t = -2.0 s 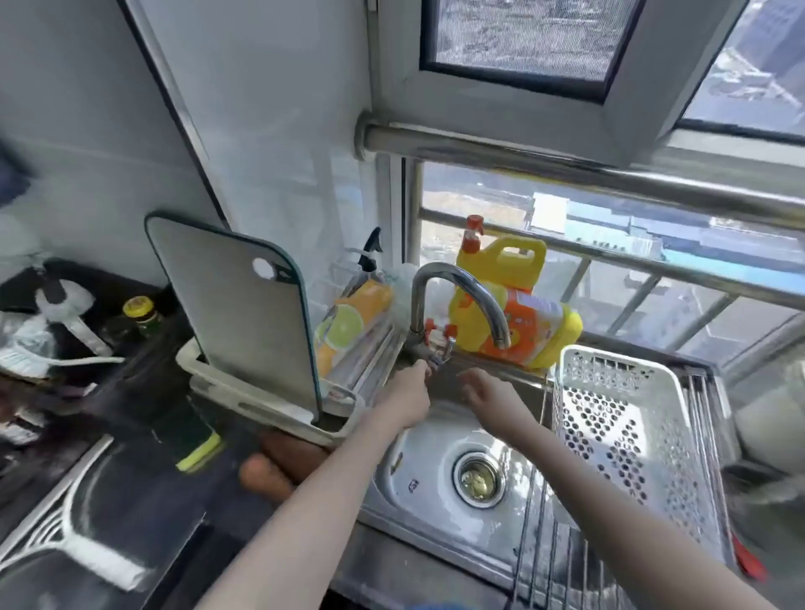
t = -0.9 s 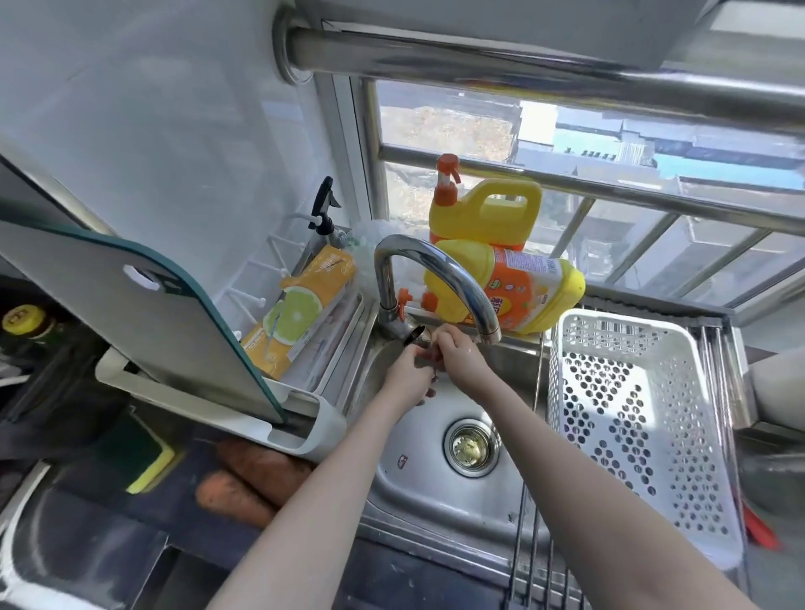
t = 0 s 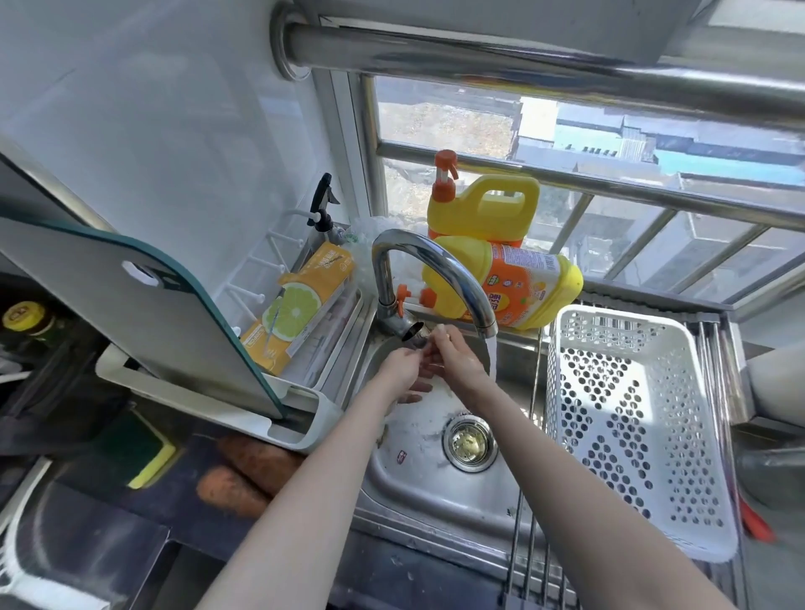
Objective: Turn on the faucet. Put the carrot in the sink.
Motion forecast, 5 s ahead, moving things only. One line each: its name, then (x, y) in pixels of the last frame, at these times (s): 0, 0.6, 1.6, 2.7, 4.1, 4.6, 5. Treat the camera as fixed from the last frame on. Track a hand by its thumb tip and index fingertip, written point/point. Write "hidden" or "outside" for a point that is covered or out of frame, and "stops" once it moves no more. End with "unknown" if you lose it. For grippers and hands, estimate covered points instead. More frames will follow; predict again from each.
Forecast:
large thick carrot: (263, 463) (263, 463) (263, 463) (275, 458) (488, 432) (486, 427) (481, 422)
left hand: (428, 343)/(433, 360) (428, 347)/(440, 347) (431, 346)/(445, 364) (209, 574)/(219, 584) (224, 501)/(249, 536) (228, 491)/(250, 527) (234, 496)/(246, 531)
right hand: (434, 330)/(425, 343) (443, 319)/(434, 329) (445, 324)/(431, 333) (258, 508)/(301, 462) (481, 433)/(479, 447) (475, 431)/(467, 451) (271, 535)/(276, 507)

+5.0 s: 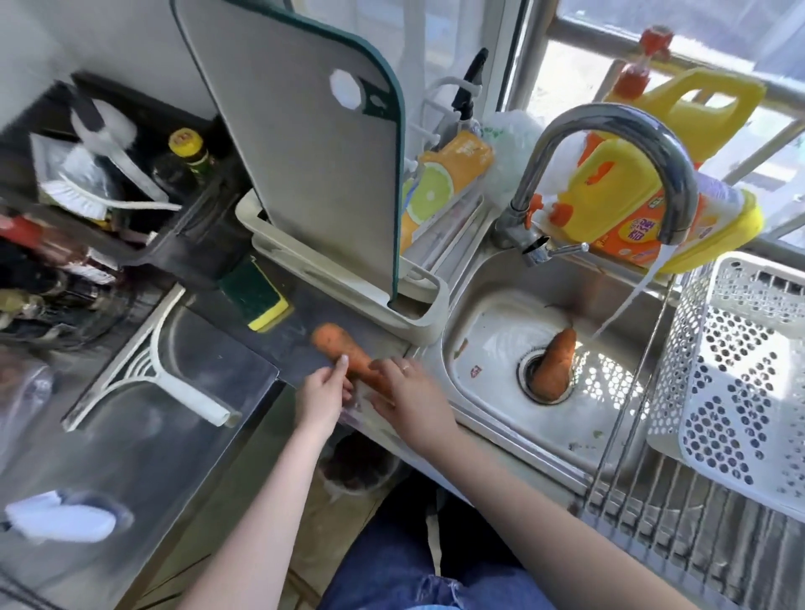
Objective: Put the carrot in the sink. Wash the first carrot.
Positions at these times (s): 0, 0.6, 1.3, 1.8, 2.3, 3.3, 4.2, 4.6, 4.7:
large thick carrot: (553, 366) (553, 366) (553, 366) (554, 354) (559, 356) (587, 328) (557, 353) (551, 370) (548, 366)
smaller slender carrot: (356, 360) (374, 391) (574, 340) (646, 269) stops
left hand: (342, 355)/(349, 387) (302, 346)/(320, 367) (479, 369)/(466, 384) (518, 356)/(508, 365) (516, 350)/(506, 360) (615, 351)/(603, 344) (611, 336)/(591, 359) (597, 363)/(596, 354) (600, 363)/(590, 354)
right hand: (373, 395)/(377, 374) (390, 392)/(400, 402) (542, 353)/(558, 364) (561, 342)/(577, 356) (553, 345)/(566, 355) (627, 273)/(629, 279) (606, 286)/(607, 287) (592, 294)/(601, 293) (596, 293)/(604, 292)

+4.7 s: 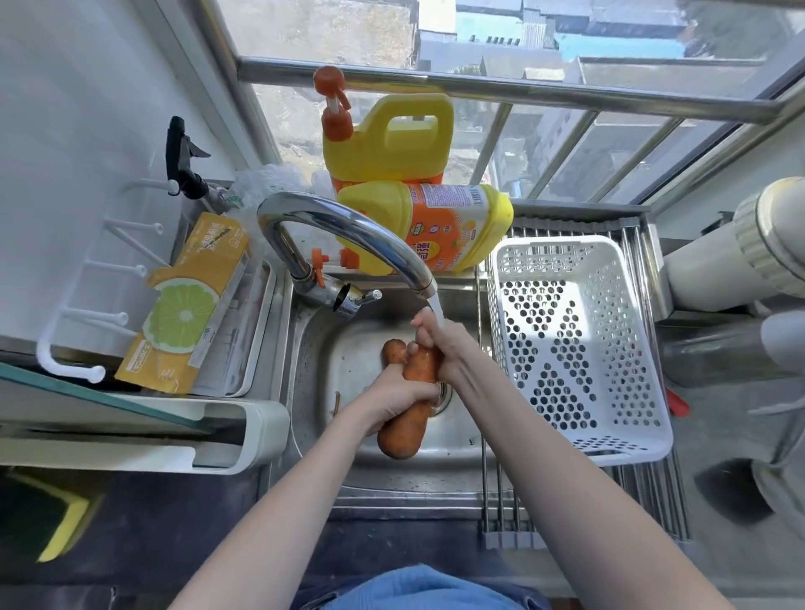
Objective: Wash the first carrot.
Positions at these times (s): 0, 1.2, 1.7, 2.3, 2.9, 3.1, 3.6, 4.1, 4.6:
large thick carrot: (411, 399) (423, 388) (424, 364) (413, 366) (415, 360) (416, 367) (421, 341) (426, 380) (426, 370)
left hand: (440, 396)/(432, 384) (450, 394)/(453, 400) (429, 383)/(412, 362) (436, 376)/(426, 366) (437, 367)/(427, 359) (440, 391)/(439, 383) (424, 341)/(413, 324) (447, 364)/(455, 366) (456, 355)/(446, 340)
right hand: (413, 322)/(415, 326) (446, 291)/(440, 323) (446, 305)/(433, 321) (411, 305)/(409, 316) (388, 296)/(400, 313) (405, 306)/(412, 320) (425, 294)/(422, 310) (420, 295)/(421, 317) (429, 286)/(425, 302)

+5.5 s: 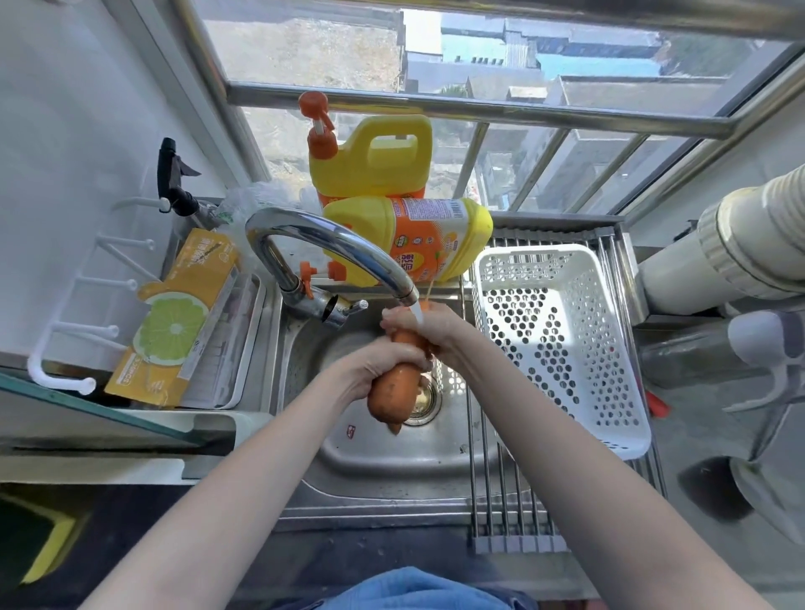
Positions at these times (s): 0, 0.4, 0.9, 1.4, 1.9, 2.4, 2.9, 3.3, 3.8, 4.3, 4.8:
large thick carrot: (401, 370) (397, 374) (423, 383) (416, 376) (412, 392) (406, 388) (416, 368) (411, 361) (418, 366) (406, 365) (396, 382)
left hand: (431, 364)/(431, 355) (429, 367)/(429, 362) (442, 365)/(431, 350) (437, 344)/(446, 344) (449, 375)/(439, 350) (438, 376)/(404, 350) (448, 392)/(424, 380) (426, 367)/(406, 369) (437, 388)/(440, 388) (415, 404)/(397, 384) (412, 419)/(396, 399)
right hand: (371, 316)/(385, 323) (388, 308)/(396, 317) (410, 314)/(405, 339) (399, 272)/(397, 302) (412, 312)/(402, 336) (399, 326)/(397, 338) (409, 296)/(412, 315) (413, 301)/(414, 322) (433, 284)/(401, 304) (428, 302)/(412, 303) (438, 291)/(428, 308)

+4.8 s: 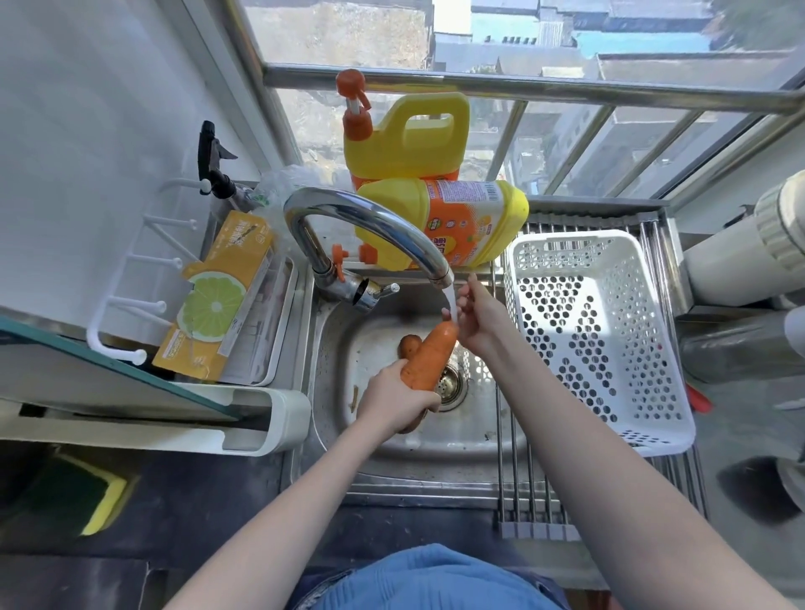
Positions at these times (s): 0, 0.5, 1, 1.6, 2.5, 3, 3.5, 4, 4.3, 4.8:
large thick carrot: (425, 366) (422, 362) (435, 376) (426, 366) (430, 340) (437, 357) (439, 352) (429, 359) (435, 358) (436, 355)
left hand: (441, 403)/(425, 383) (441, 397)/(425, 377) (451, 416)/(439, 391) (454, 388)/(443, 376) (456, 353)/(442, 344) (461, 373)/(465, 368) (461, 344)/(472, 342) (456, 345)/(453, 349) (474, 312)/(471, 348) (434, 278)/(447, 316)
right hand: (470, 276)/(459, 293) (453, 283)/(421, 298) (442, 312)/(446, 316) (417, 295)/(418, 316) (438, 289)/(430, 301) (440, 285)/(447, 298) (422, 276)/(423, 288) (437, 290)/(427, 305) (436, 279)/(407, 298) (444, 279)/(432, 298)

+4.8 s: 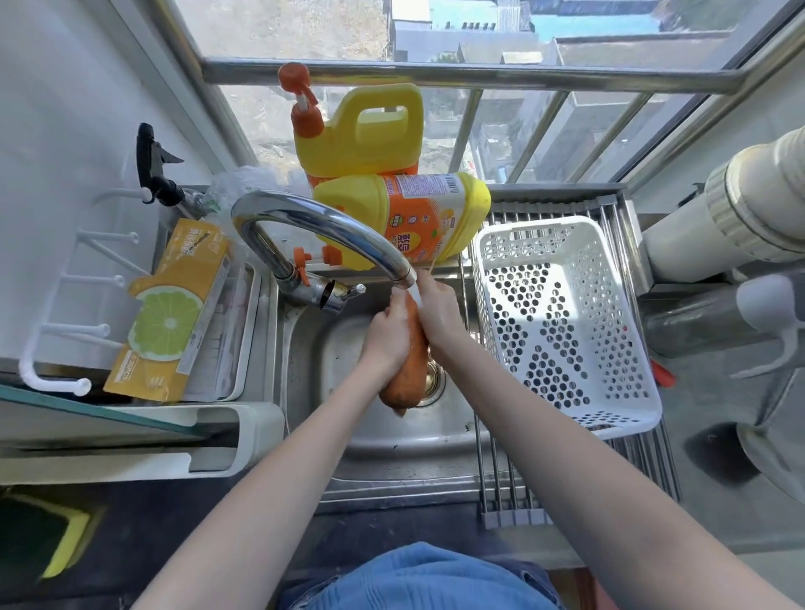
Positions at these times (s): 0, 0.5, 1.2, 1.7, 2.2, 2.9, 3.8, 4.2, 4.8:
left hand: (399, 276)/(417, 313) (433, 350)/(429, 347) (428, 353)/(428, 349) (423, 371)/(418, 363) (434, 372)/(419, 365) (406, 367)/(397, 347) (390, 332)/(385, 313) (409, 366)/(412, 358) (407, 370)/(405, 366)
right hand: (410, 276)/(400, 296) (400, 283)/(389, 295) (393, 282)/(390, 308) (401, 286)/(395, 287) (422, 285)/(390, 300) (415, 311)/(423, 317) (410, 340)/(409, 370) (402, 304)/(409, 307) (391, 286)/(402, 293)

